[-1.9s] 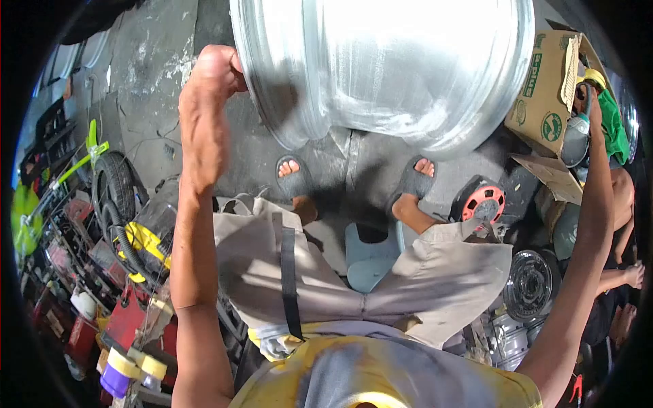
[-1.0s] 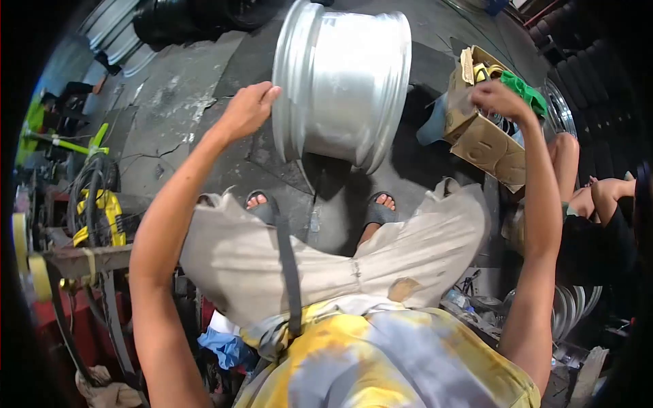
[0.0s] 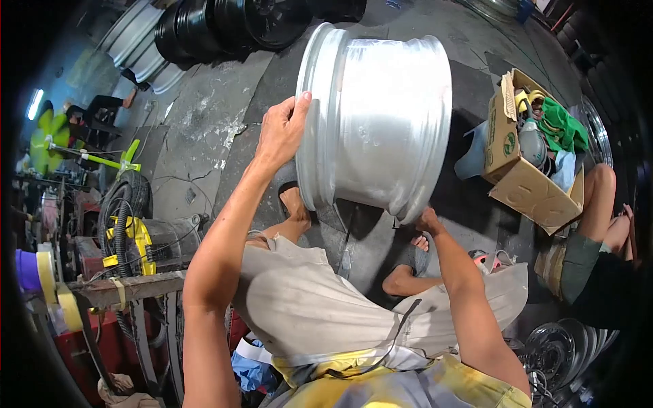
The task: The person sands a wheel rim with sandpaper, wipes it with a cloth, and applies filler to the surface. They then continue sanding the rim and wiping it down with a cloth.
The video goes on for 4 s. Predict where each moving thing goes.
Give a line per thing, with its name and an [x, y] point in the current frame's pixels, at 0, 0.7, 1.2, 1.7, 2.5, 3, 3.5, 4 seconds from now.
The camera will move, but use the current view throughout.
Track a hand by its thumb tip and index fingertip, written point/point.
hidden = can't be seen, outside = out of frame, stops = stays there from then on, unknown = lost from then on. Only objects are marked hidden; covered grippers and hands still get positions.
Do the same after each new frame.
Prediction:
silver wheel rim: [375, 122] [373, 137] [375, 150] [383, 140] [384, 150] [386, 142] [385, 147] [381, 141]
small dark piece of sandpaper: hidden hidden hidden [487, 146] [347, 120] [348, 141] [339, 82] [346, 133]
left hand: [307, 95]/[300, 118] [306, 123]/[303, 143] [314, 113]/[303, 140] [316, 127]/[304, 151] [310, 83]/[315, 106] [309, 68]/[314, 89] [310, 79]/[314, 98] [310, 74]/[314, 95]
right hand: [409, 219]/[411, 215] [409, 229]/[416, 221] [413, 221]/[417, 216] [494, 151]/[485, 143] [346, 135]/[346, 120] [347, 161]/[344, 150] [343, 92]/[344, 94] [351, 152]/[344, 143]

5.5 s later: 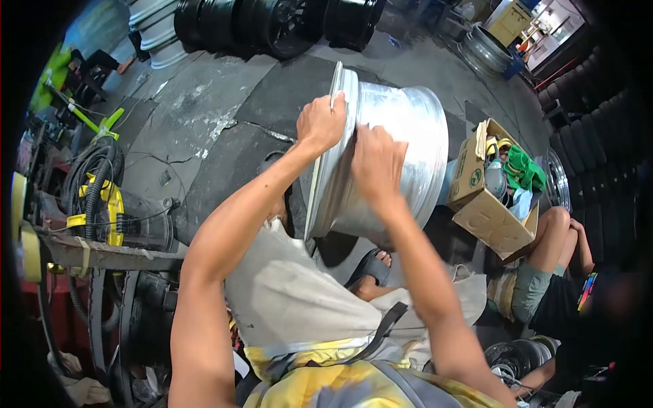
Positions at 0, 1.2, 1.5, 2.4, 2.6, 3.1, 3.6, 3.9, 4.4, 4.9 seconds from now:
small dark piece of sandpaper: [362, 126] [366, 138] [367, 133] [369, 118] [363, 142] [364, 114] [355, 167] [360, 153] [365, 133] [358, 163]
right hand: [362, 141]/[361, 130] [362, 154]/[363, 145] [364, 144]/[367, 135] [371, 136]/[372, 122] [361, 156]/[360, 144] [366, 134]/[364, 120] [366, 171]/[362, 160] [360, 168]/[359, 154] [360, 156]/[362, 139] [357, 178]/[355, 164]

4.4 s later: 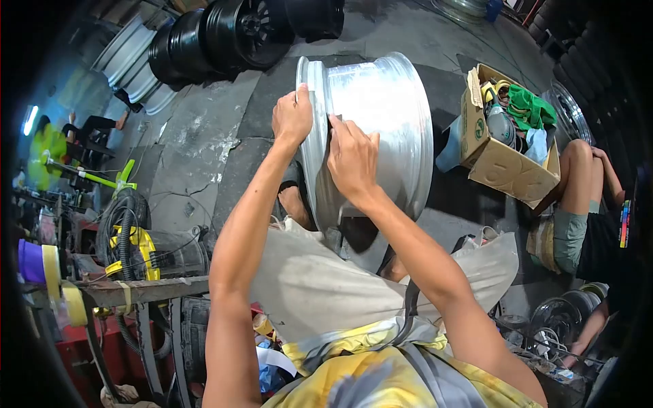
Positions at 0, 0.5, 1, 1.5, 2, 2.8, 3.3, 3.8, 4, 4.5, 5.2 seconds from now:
silver wheel rim: [365, 138] [366, 140] [366, 140] [365, 140] [366, 140] [358, 136] [351, 135] [357, 128] [358, 133] [367, 152] [363, 153]
small dark piece of sandpaper: [335, 118] [338, 148] [333, 115] [336, 151] [331, 102] [453, 125] [401, 192] [416, 173] [424, 162] [454, 118] [331, 150]
left hand: [303, 85]/[305, 103] [302, 87]/[304, 105] [302, 88]/[304, 105] [302, 88]/[304, 103] [302, 89]/[305, 109] [296, 64]/[293, 86] [293, 66]/[292, 88] [296, 70]/[301, 95] [292, 75]/[295, 100] [295, 95]/[303, 111] [296, 96]/[309, 110]
right hand: [337, 141]/[335, 124] [341, 163]/[336, 150] [336, 134]/[333, 122] [341, 172]/[336, 150] [334, 122]/[330, 109] [456, 128]/[455, 133] [404, 197]/[407, 189] [402, 203]/[399, 199] [417, 188]/[414, 182] [452, 115]/[458, 99] [326, 161]/[329, 138]

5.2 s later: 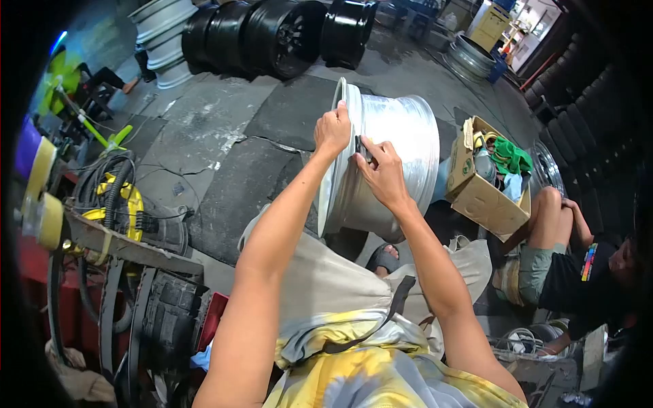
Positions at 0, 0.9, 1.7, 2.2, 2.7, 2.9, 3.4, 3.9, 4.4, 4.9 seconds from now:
small dark piece of sandpaper: [363, 149] [360, 119] [358, 138] [383, 117] [371, 131] [365, 127] [374, 141] [372, 120] [373, 135] [372, 137]
left hand: [343, 101]/[344, 117] [343, 103]/[345, 123] [340, 100]/[345, 120] [341, 102]/[341, 126] [346, 106]/[350, 129] stops
right hand: [358, 157]/[363, 140] [360, 133]/[364, 121] [355, 151]/[357, 133] [385, 128]/[386, 113] [376, 130]/[383, 124] [367, 125]/[375, 123] [365, 128]/[372, 131] [365, 114]/[371, 120] [365, 127]/[371, 133] [363, 130]/[370, 136]

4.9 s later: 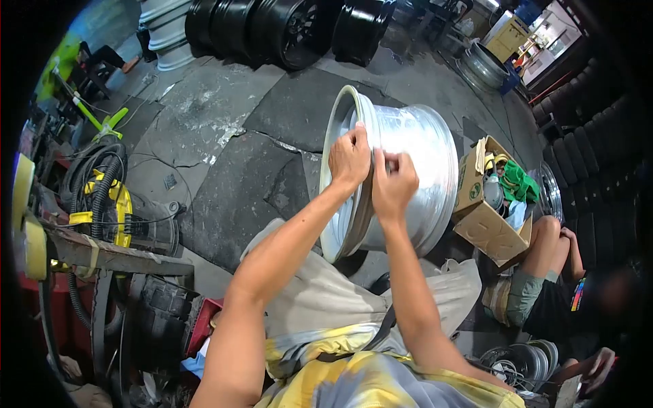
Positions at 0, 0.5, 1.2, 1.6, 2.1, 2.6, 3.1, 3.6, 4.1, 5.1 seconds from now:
small dark piece of sandpaper: [389, 163] [385, 153] [385, 143] [415, 207] [417, 198] [419, 191] [435, 188] [436, 189] [440, 176] [436, 184]
left hand: [360, 122]/[363, 142] [362, 122]/[364, 142] [361, 127]/[363, 149] [361, 128]/[362, 151] [360, 122]/[356, 142] [416, 186]/[414, 182] [432, 188]/[430, 179] [433, 194]/[431, 182] [431, 176]/[427, 181] [432, 179]/[429, 179]
right hand: [379, 153]/[386, 161] [378, 144]/[384, 151] [379, 135]/[385, 143] [413, 206]/[417, 211] [414, 201]/[419, 191] [412, 197]/[417, 199] [433, 194]/[436, 197] [442, 192]/[443, 187] [452, 188]/[445, 168] [433, 198]/[441, 179]

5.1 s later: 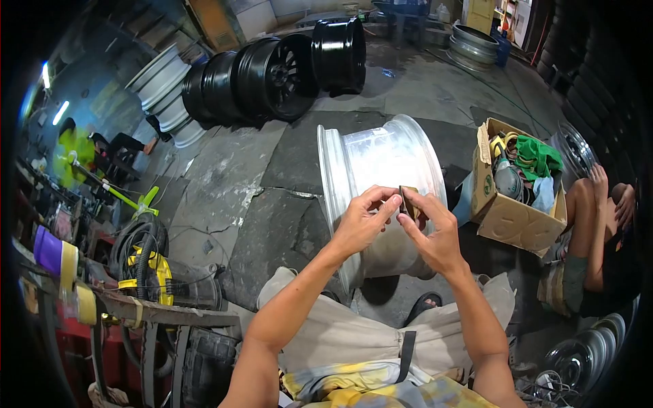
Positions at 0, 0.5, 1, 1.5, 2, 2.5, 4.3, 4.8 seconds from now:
left hand: [397, 199]/[402, 198] [407, 210]/[407, 193] unknown

